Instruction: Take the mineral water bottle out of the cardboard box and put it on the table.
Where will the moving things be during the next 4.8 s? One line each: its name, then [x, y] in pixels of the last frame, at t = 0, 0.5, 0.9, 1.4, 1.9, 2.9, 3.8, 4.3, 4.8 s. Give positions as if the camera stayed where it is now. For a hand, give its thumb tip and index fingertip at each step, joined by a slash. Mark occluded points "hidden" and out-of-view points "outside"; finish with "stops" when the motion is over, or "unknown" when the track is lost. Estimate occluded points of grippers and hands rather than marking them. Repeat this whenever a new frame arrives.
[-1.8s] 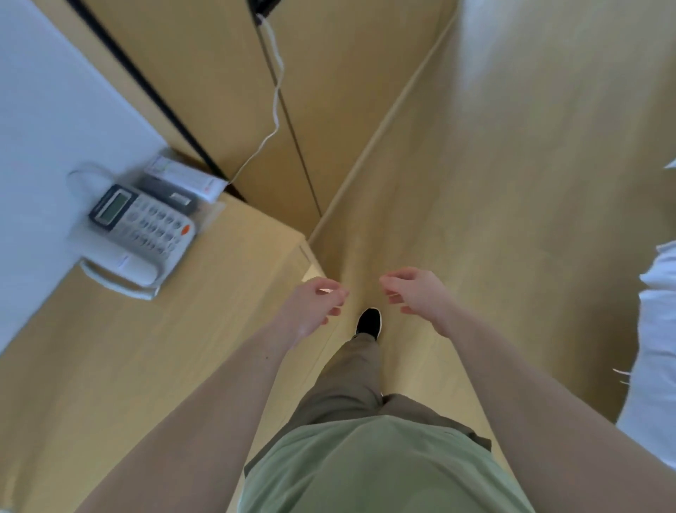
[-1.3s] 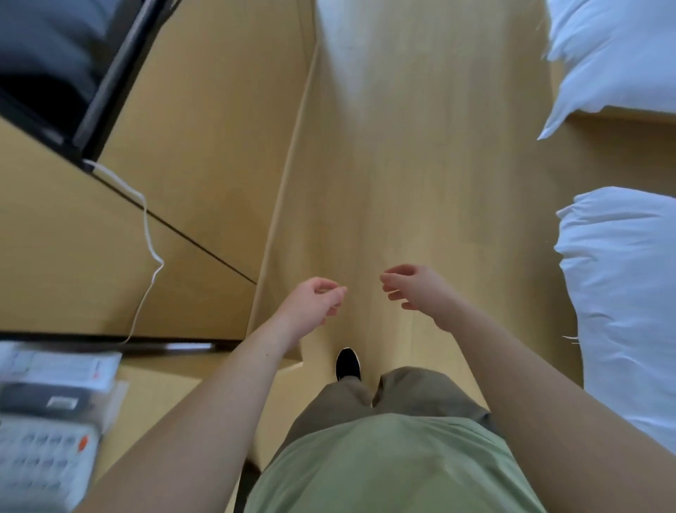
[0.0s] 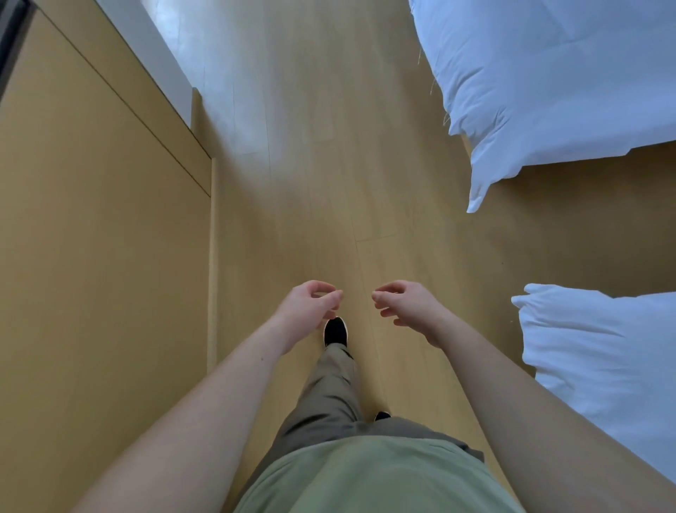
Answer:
left hand: [340, 291]/[338, 291] [323, 183]/[322, 189] [331, 125]/[330, 133] [363, 40]/[360, 49] outside outside outside outside outside
right hand: [373, 293]/[374, 295] [354, 178]/[355, 184] [360, 116]/[361, 123] [381, 35]/[379, 44] outside outside outside outside outside

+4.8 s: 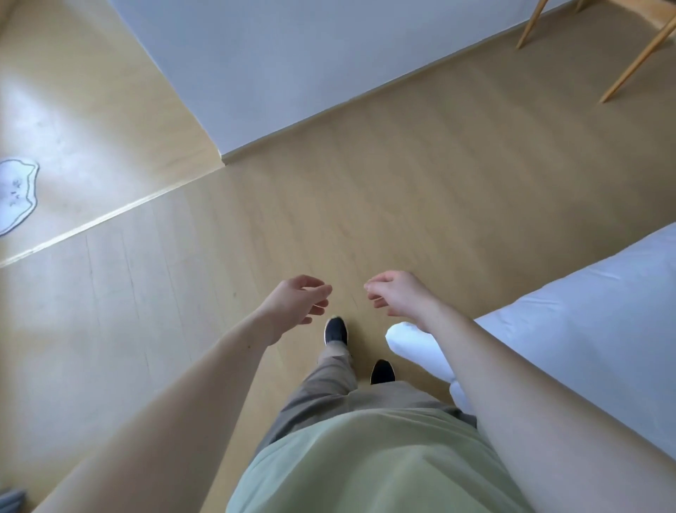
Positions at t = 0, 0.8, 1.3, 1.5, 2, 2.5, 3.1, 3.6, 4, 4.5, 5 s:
left hand: [329, 284]/[326, 287] [366, 110]/[363, 117] [429, 42]/[423, 52] [459, 6]/[453, 17] outside outside outside outside outside outside outside
right hand: [366, 285]/[366, 288] [398, 121]/[396, 132] [458, 49]/[454, 51] [483, 12]/[478, 22] outside outside outside outside outside outside outside

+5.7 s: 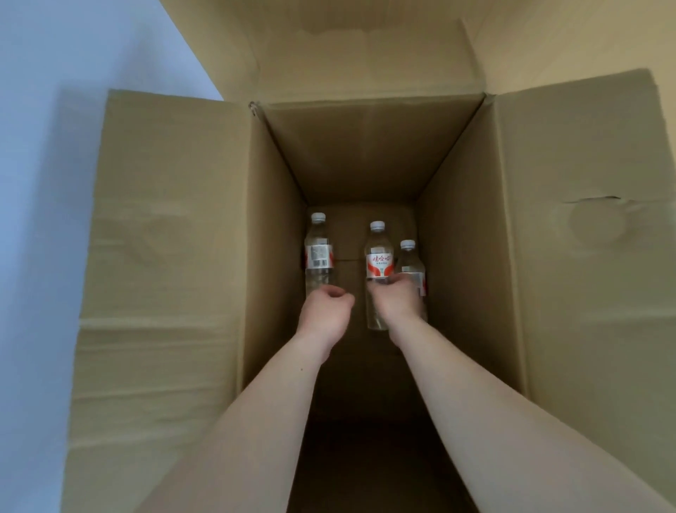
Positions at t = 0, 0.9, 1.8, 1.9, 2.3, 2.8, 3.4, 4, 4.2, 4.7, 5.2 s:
clear water bottle with red and white label: [379, 275] [369, 273] [390, 309] [394, 315] [399, 375] [471, 502] outside outside outside outside outside
left hand: [349, 294]/[345, 287] [334, 273]/[329, 269] [345, 307]/[341, 301] [346, 318]/[340, 308] [349, 377]/[349, 361] [379, 449]/[386, 436] outside outside outside outside outside
right hand: [371, 280]/[385, 276] [355, 288]/[382, 273] [365, 324]/[404, 290] [366, 334]/[404, 294] [358, 393]/[397, 344] outside/[475, 457] outside outside outside outside outside

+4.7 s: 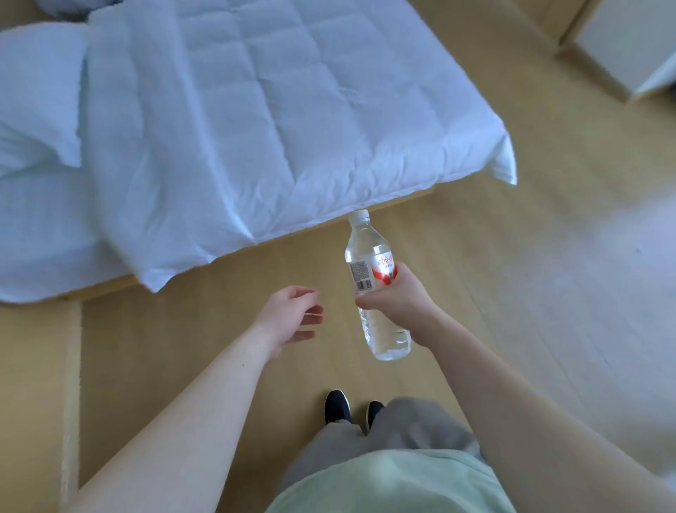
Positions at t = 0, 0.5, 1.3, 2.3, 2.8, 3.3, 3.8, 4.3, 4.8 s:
clear water bottle with red and white label: [377, 286] [495, 276] [665, 210] outside outside outside outside outside outside
left hand: [316, 294]/[318, 294] [432, 262]/[433, 265] [589, 186]/[582, 191] [651, 87]/[643, 92] outside/[675, 44] [661, 6]/[655, 12] outside outside outside
right hand: [357, 301]/[373, 276] [475, 279]/[492, 267] [645, 207]/[660, 205] outside outside outside outside outside outside

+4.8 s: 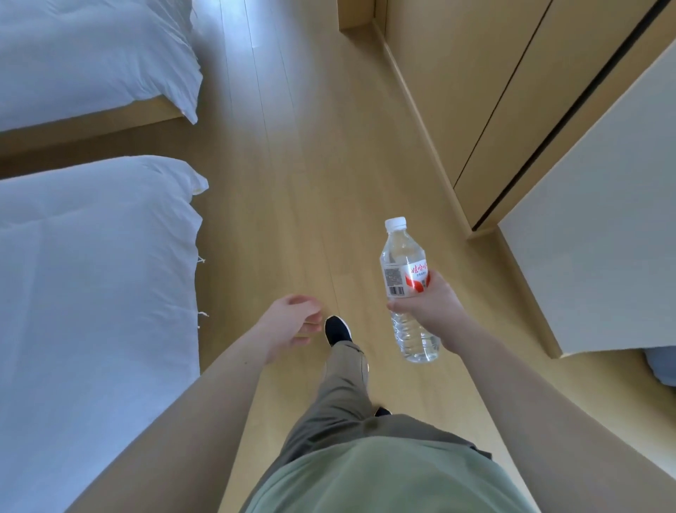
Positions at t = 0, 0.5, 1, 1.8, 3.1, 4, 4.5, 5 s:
clear water bottle with red and white label: [409, 291] [369, 168] [371, 102] [364, 11] outside outside outside outside
left hand: [321, 302]/[319, 302] [306, 186]/[306, 193] [318, 111]/[318, 123] [320, 22]/[320, 35] outside outside outside outside
right hand: [388, 306]/[406, 281] [351, 179]/[368, 162] [357, 109]/[368, 99] [353, 15]/[360, 12] outside outside outside outside

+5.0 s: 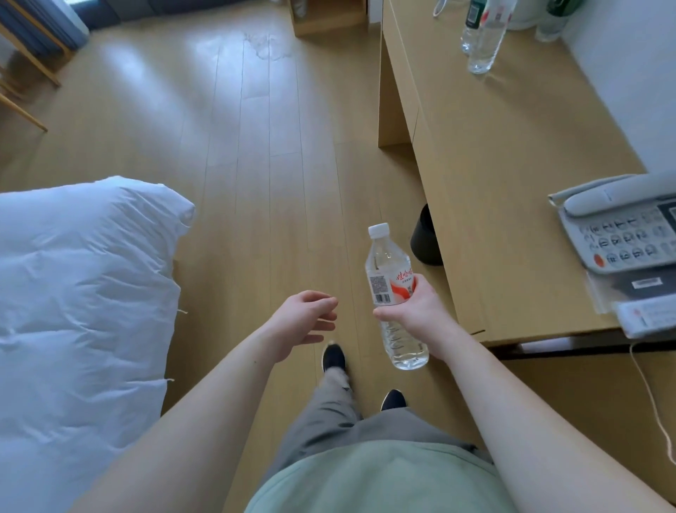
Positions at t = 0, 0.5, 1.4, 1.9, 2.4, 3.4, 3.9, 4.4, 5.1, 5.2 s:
clear water bottle with red and white label: [395, 296] [374, 190] [457, 71] [495, 40] [513, 33] stops
left hand: [335, 298]/[335, 301] [326, 181]/[326, 187] [419, 67]/[417, 75] [459, 41]/[457, 50] [471, 35]/[469, 44] [470, 43]/[467, 51] [469, 47]/[467, 56] [472, 66]/[468, 75] [488, 139]/[483, 146] [487, 154]/[482, 161]
right hand: [372, 312]/[391, 282] [354, 200]/[375, 184] [435, 77]/[458, 72] [469, 52]/[498, 41] [486, 48]/[516, 32] [489, 49]/[520, 33] [489, 73]/[490, 75] [484, 91]/[482, 92] [487, 164]/[476, 170] [481, 185]/[470, 198]

